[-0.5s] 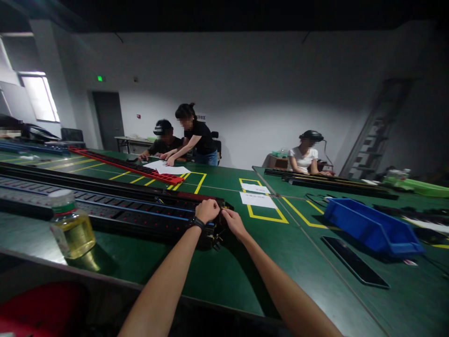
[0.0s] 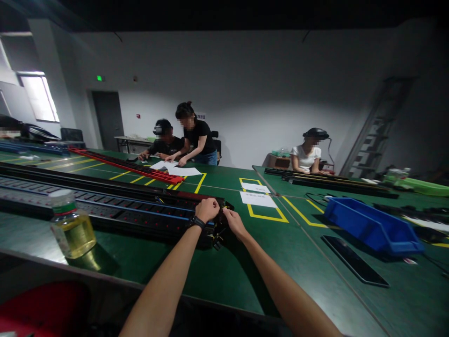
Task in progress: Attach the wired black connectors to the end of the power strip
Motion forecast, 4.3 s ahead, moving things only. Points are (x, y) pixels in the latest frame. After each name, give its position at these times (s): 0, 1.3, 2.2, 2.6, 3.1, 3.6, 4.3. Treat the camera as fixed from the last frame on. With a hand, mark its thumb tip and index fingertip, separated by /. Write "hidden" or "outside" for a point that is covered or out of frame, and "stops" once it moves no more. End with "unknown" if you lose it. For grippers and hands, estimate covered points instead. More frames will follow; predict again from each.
black wedge-shaped connector with yellow wire: (220, 221) (225, 220) (244, 226) (247, 225) (252, 226) (250, 221) (247, 214)
left hand: (217, 206)/(217, 208) (211, 206)/(211, 208) (217, 216)/(219, 216) (217, 216)/(218, 217) (215, 217)/(216, 218) stops
right hand: (223, 208)/(219, 215) (224, 216)/(221, 219) (243, 217)/(244, 222) (249, 217)/(249, 221) (218, 222)/(216, 213) (222, 219)/(227, 223) (252, 209)/(250, 205)

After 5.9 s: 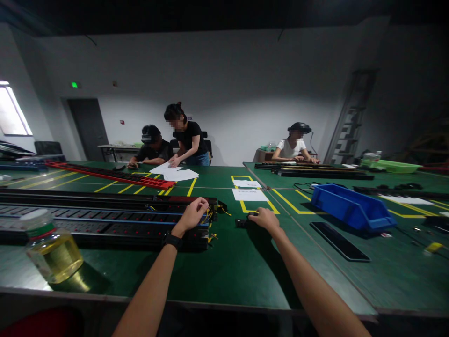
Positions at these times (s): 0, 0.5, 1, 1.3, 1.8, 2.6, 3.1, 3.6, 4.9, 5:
left hand: (209, 204)/(207, 207) (212, 202)/(210, 204) (223, 214)/(219, 215) (222, 212)/(221, 216) (222, 215)/(225, 213) (206, 211)/(208, 213) stops
right hand: (250, 216)/(256, 216) (250, 216)/(254, 217) (220, 218)/(218, 210) (219, 216)/(218, 214) (222, 214)/(220, 213) (250, 213)/(246, 212) (249, 216)/(245, 216) (218, 230)/(215, 227) (214, 239)/(208, 241) (213, 240)/(207, 241)

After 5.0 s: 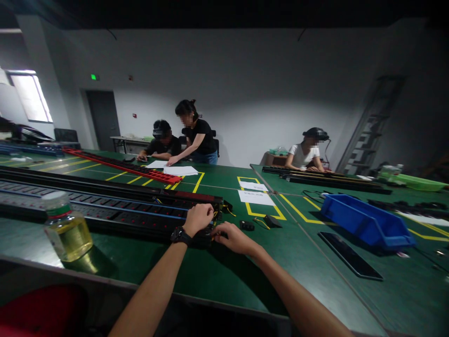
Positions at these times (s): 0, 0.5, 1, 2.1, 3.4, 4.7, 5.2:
right hand: (217, 237)/(210, 238) (215, 237)/(207, 235) (230, 214)/(228, 212) (266, 214)/(263, 214) (234, 214)/(232, 208) (260, 209)/(256, 209) (252, 211)/(252, 214)

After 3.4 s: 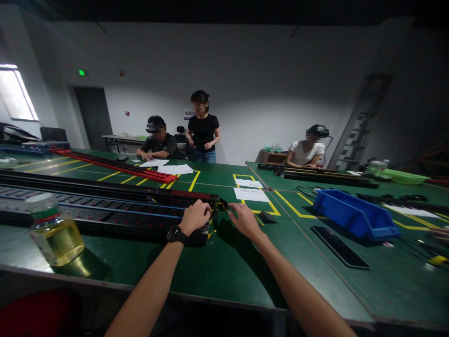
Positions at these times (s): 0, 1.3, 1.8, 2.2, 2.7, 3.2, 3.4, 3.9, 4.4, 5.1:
black angular connector with wire: (222, 204) (222, 204) (222, 204) (222, 204) (224, 203) (229, 207) hidden hidden hidden (233, 203)
right hand: (230, 212)/(227, 206) (255, 206)/(252, 206) (248, 208)/(247, 211) (245, 204)/(244, 207) (230, 201)/(229, 202) (235, 207)/(232, 208) (228, 205)/(228, 208) (224, 206)/(225, 211) (223, 207)/(224, 211) (241, 207)/(240, 212)

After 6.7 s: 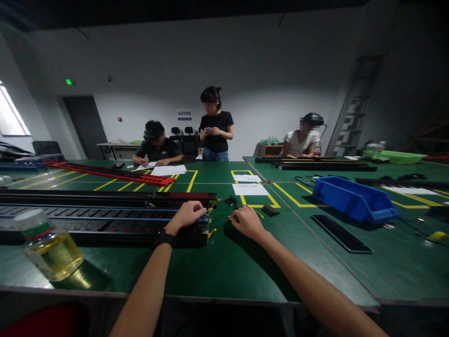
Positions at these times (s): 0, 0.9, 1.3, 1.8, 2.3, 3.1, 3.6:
left hand: (206, 208)/(203, 214) (207, 226)/(207, 228) (208, 226)/(207, 228) (207, 229)/(207, 229) (211, 229)/(210, 233) stops
right hand: (234, 219)/(234, 222) (221, 231)/(218, 227) (217, 231)/(215, 232) stops

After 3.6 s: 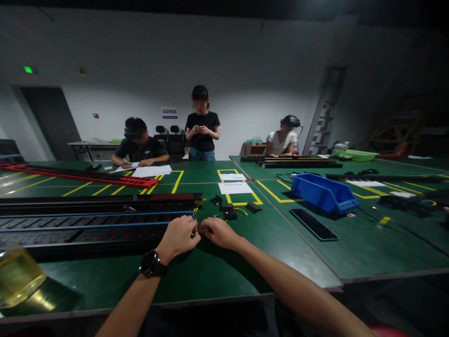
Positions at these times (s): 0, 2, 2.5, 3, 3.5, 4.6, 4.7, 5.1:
black block connector with yellow wire: (230, 214) (227, 215) (212, 227) (206, 235) (200, 233) stops
left hand: (195, 232)/(194, 234) (196, 233)/(193, 236) (200, 226)/(195, 235) (204, 227)/(195, 235) (197, 235)/(195, 235) stops
right hand: (205, 232)/(200, 232) (232, 219)/(234, 216) (218, 224)/(223, 226) (210, 233)/(211, 235) (204, 231)/(206, 231) (238, 195)/(240, 206) (241, 194)/(241, 204) (236, 201)/(236, 205)

